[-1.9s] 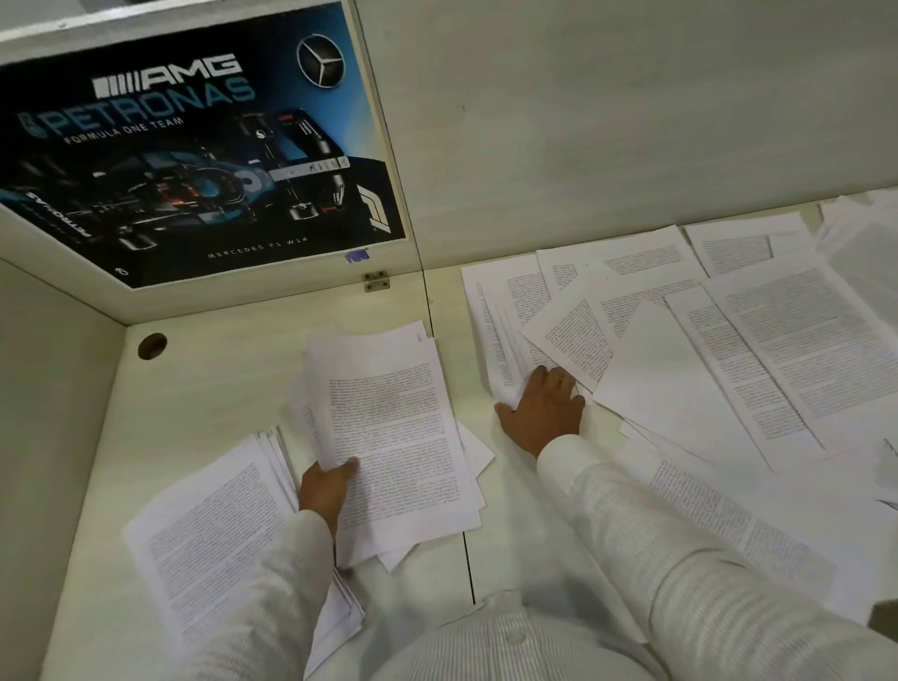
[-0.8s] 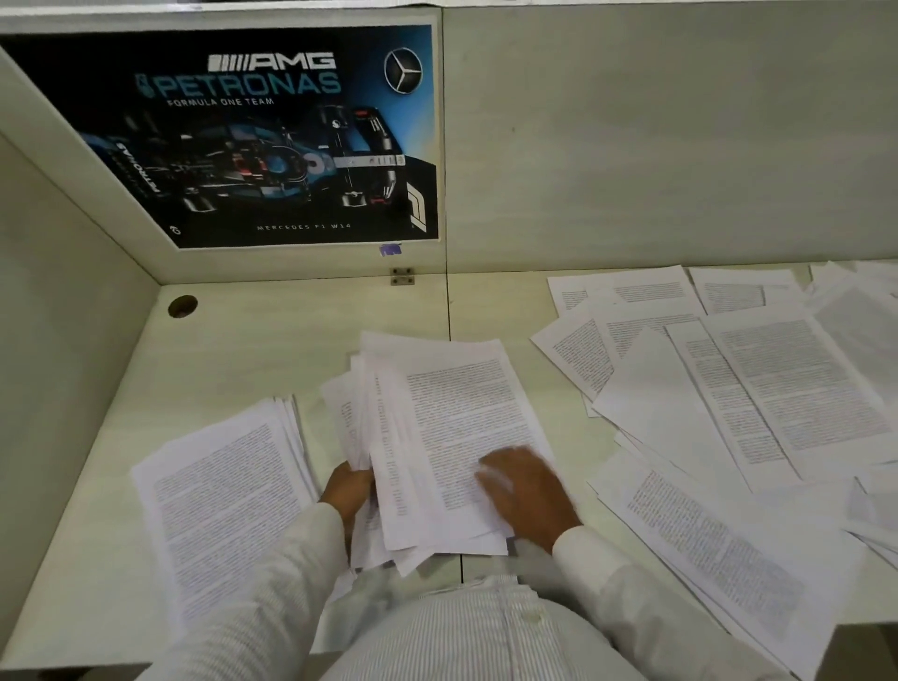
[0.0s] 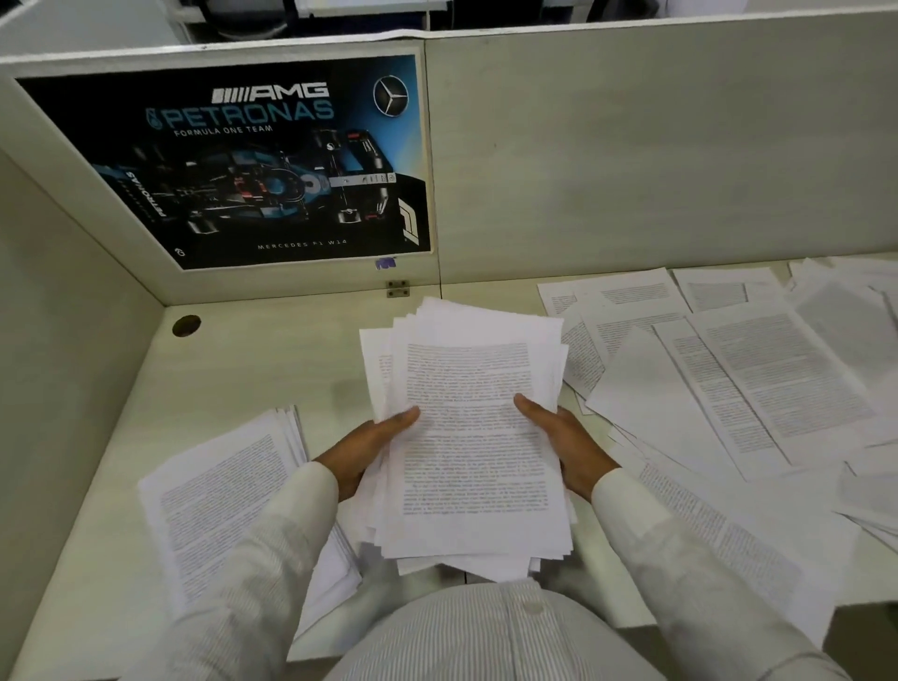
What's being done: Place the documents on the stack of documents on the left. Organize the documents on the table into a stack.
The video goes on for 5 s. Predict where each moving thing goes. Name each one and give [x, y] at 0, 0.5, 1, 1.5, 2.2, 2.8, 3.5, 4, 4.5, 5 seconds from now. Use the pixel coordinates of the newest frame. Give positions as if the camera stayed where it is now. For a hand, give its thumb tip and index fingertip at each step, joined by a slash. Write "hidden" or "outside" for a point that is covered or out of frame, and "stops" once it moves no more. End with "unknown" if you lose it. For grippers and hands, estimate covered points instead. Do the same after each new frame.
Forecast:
bundle of printed sheets: [470, 438] [458, 407] [443, 312] [424, 261] [414, 265] [414, 367] [402, 476] [261, 524] [243, 509] [243, 509]
left hand: [421, 407]/[432, 410] [427, 380]/[428, 367] [398, 303]/[395, 298] [387, 277]/[384, 256] [408, 272]/[410, 258] [378, 375]/[383, 355] [347, 523]/[351, 502] [184, 587]/[185, 571] [193, 554]/[186, 539] [424, 473]/[428, 457]
right hand: [513, 400]/[501, 398] [484, 376]/[486, 358] [513, 350]/[511, 359] [514, 333]/[492, 335] [536, 313]/[510, 306] [523, 393]/[526, 367] [439, 449]/[427, 444] [300, 525]/[291, 494] [379, 503]/[386, 487] [578, 508]/[581, 496]

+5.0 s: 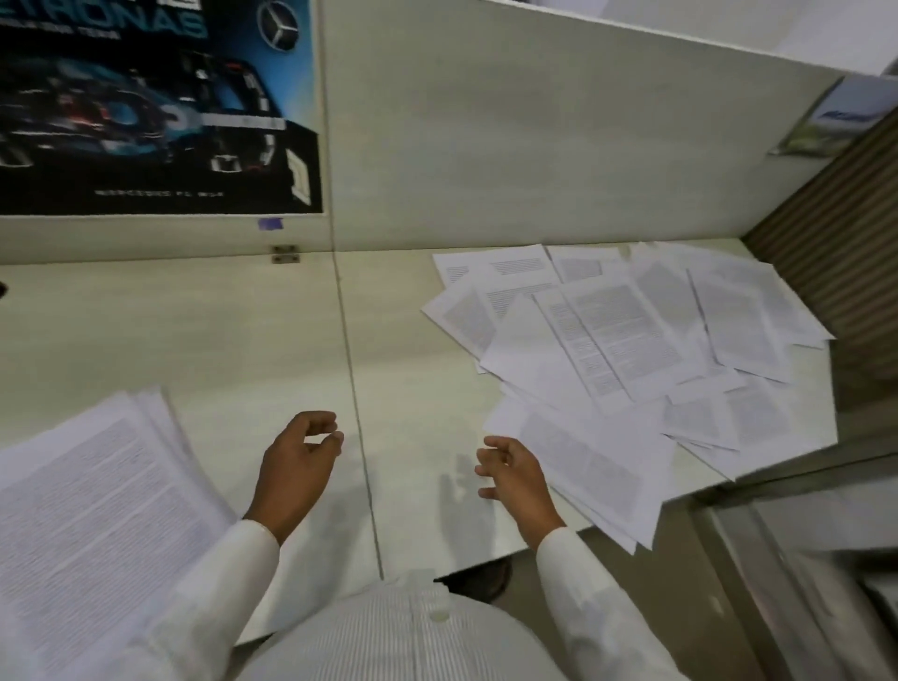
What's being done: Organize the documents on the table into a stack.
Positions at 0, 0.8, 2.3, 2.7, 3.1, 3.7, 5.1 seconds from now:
bundle of printed sheets: [498, 323] [542, 332] [552, 329] [497, 319] [432, 294] [413, 358] [431, 375]
left hand: [335, 434]/[338, 418] [508, 393]/[500, 386] [533, 340]/[522, 337] [474, 320]/[454, 321] [417, 314]/[390, 309] [375, 386]/[363, 388] [376, 391]/[369, 373]
right hand: [483, 450]/[483, 440] [561, 396]/[568, 378] [575, 347]/[580, 352] [590, 346]/[597, 351] [572, 346]/[579, 346] [607, 321]/[606, 321] [489, 350]/[478, 351]

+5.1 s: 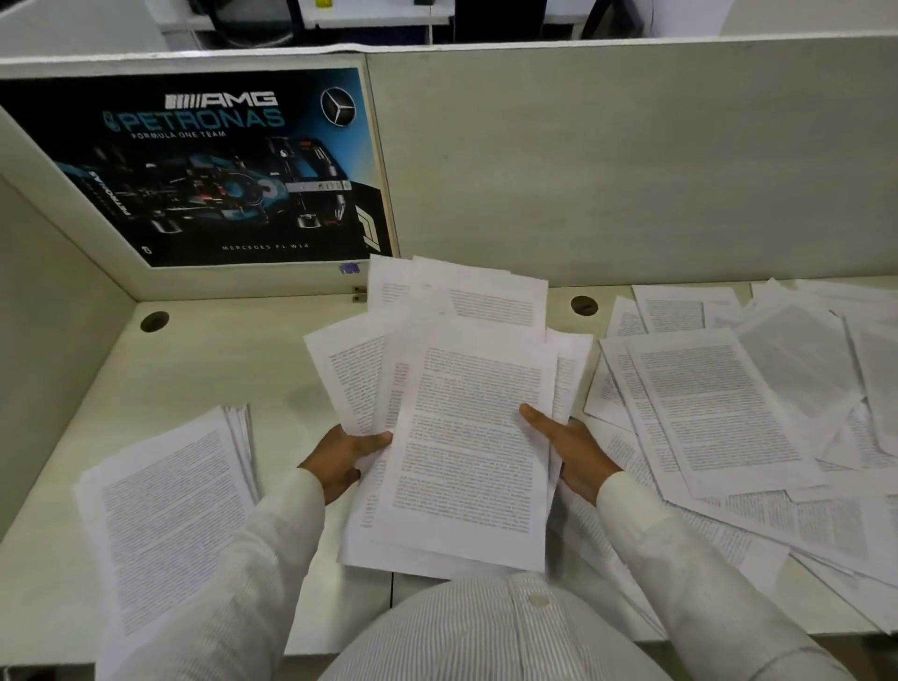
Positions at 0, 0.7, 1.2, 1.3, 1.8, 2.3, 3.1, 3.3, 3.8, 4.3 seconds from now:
bundle of printed sheets: [456, 428] [473, 454] [469, 459] [476, 456] [468, 483] [472, 461] [472, 454] [470, 450] [444, 273] [449, 295]
left hand: [396, 438]/[398, 418] [408, 428]/[423, 428] [429, 439]/[440, 432] [437, 437]/[447, 431] [435, 487]/[438, 486] [417, 437]/[427, 448] [439, 435]/[441, 441] [425, 481]/[432, 459] [422, 332]/[420, 323] [432, 324]/[428, 311]
right hand: [519, 409]/[517, 406] [528, 428]/[515, 425] [521, 432]/[508, 421] [517, 427]/[507, 413] [493, 488]/[494, 472] [509, 442]/[504, 442] [511, 436]/[509, 437] [513, 470]/[511, 447] [530, 375]/[538, 379] [529, 357]/[507, 361]

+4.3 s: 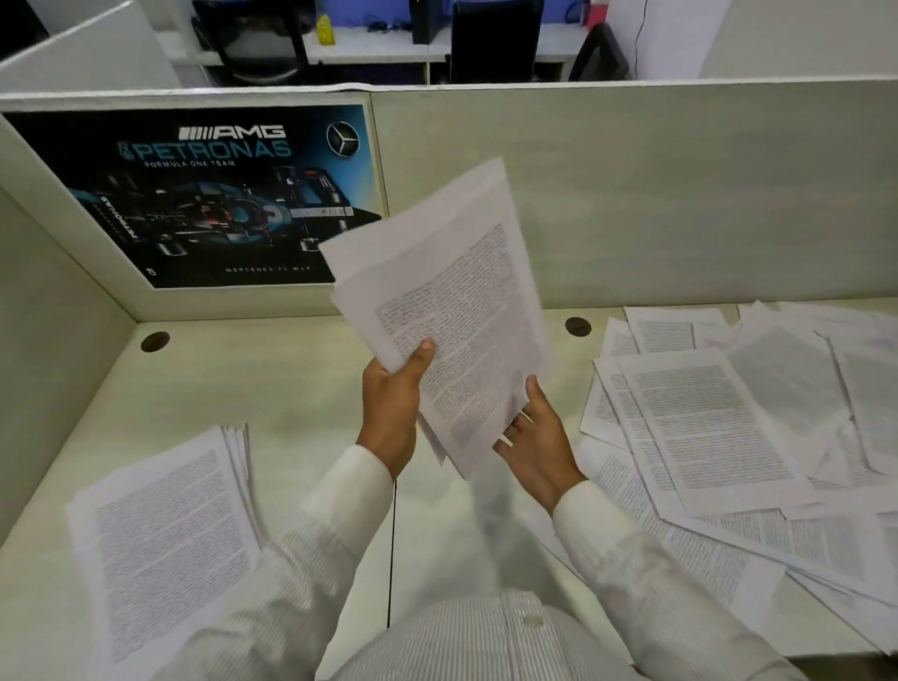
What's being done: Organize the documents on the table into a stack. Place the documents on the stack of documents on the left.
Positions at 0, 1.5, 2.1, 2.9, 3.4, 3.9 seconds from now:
bundle of printed sheets: [446, 316] [384, 455] [217, 523] [197, 525] stops
bundle of printed sheets: [681, 555] [681, 555] [681, 555] [681, 555] [681, 555] [639, 532]
left hand: [432, 343]/[427, 330] [323, 494]/[327, 480] [134, 571]/[127, 565] [260, 504]/[264, 491] [436, 516]/[438, 503] [528, 522]/[521, 513]
right hand: [525, 376]/[504, 379] [432, 439]/[423, 443] [245, 526]/[237, 524] [417, 521]/[417, 522] [583, 568]/[581, 561] [647, 633]/[652, 573]

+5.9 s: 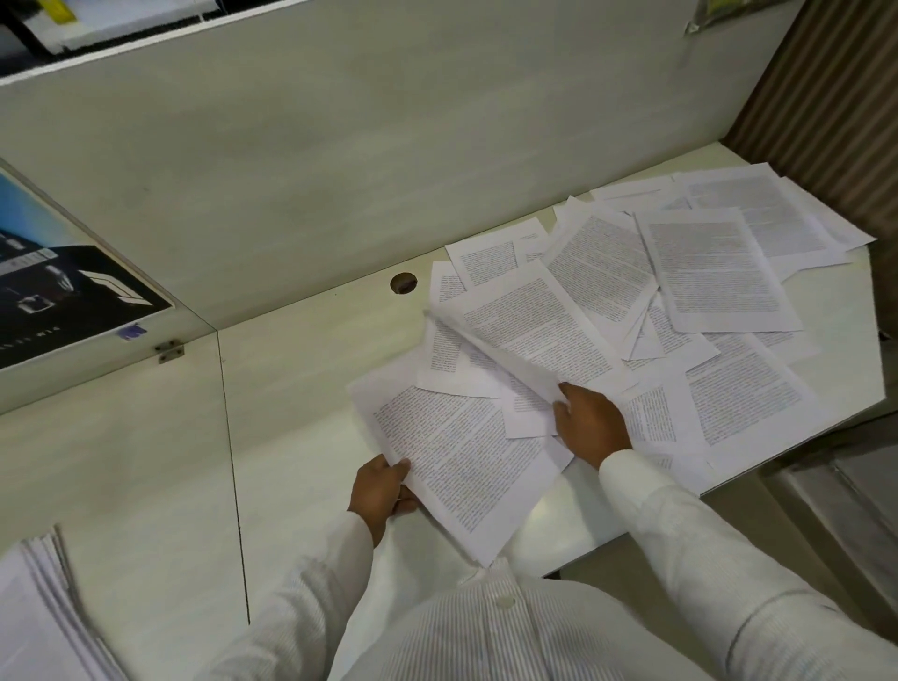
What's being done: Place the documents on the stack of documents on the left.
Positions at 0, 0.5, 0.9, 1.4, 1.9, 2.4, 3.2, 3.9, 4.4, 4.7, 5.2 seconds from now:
bundle of printed sheets: [463, 456] [431, 425] [424, 439] [416, 439] [359, 440] [298, 460] [241, 503] [261, 473] [268, 487] [258, 483] [246, 522]
left hand: [406, 462]/[411, 461] [393, 470]/[403, 460] [364, 495]/[373, 478] [379, 428]/[379, 442] [335, 453]/[331, 452] [273, 488]/[279, 485] [225, 513]/[264, 514] [251, 509]/[248, 502] [252, 518]/[248, 517] [248, 517]/[243, 518] [251, 537]/[251, 531]
right hand: [559, 401]/[560, 386] [421, 478]/[420, 468] [462, 432]/[514, 405] [466, 457]/[481, 431] [432, 555]/[451, 467] [470, 433]/[466, 428] [288, 560]/[290, 529] [414, 392]/[464, 404] [437, 397]/[445, 398] [463, 345]/[458, 346] [395, 366]/[390, 345]

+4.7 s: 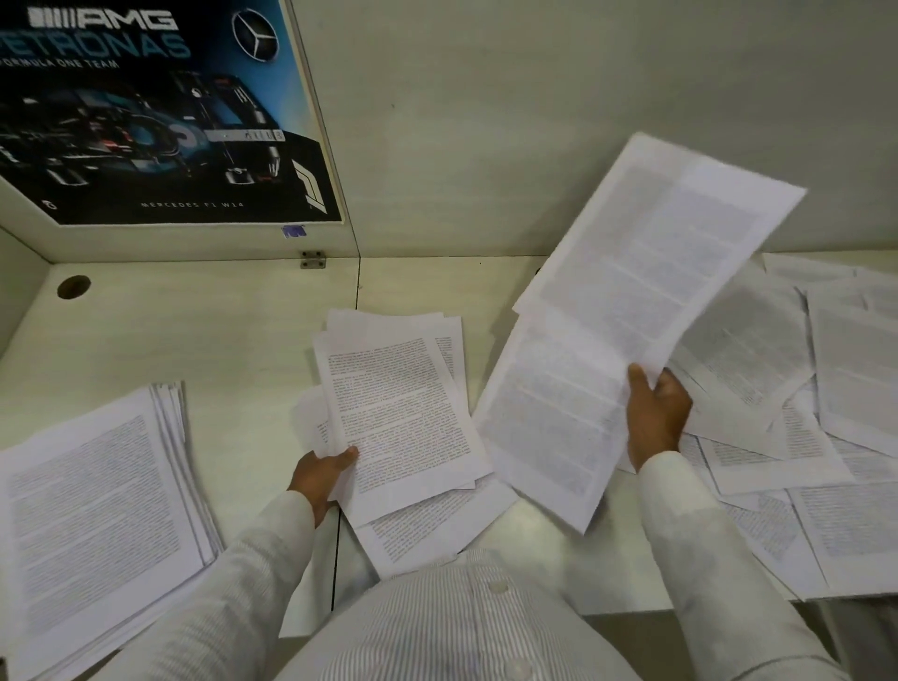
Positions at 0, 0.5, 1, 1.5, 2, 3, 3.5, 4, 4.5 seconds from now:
bundle of printed sheets: [400, 421] [388, 450] [417, 457] [425, 454] [412, 455] [416, 454] [424, 436] [418, 410] [419, 417]
left hand: [360, 444]/[346, 441] [359, 464]/[352, 457] [345, 449]/[359, 456] [376, 477]/[355, 468] [358, 457]/[351, 470] [351, 448]/[356, 457] [385, 448]/[379, 440] [363, 419]/[373, 407] [385, 405]/[387, 386]
right hand: [631, 367]/[627, 366] [566, 362]/[567, 342] [487, 458]/[482, 433] [476, 381]/[497, 391] [530, 384]/[527, 386] [486, 458]/[493, 454] [466, 439]/[458, 409] [471, 382]/[468, 368] [446, 379]/[447, 359]

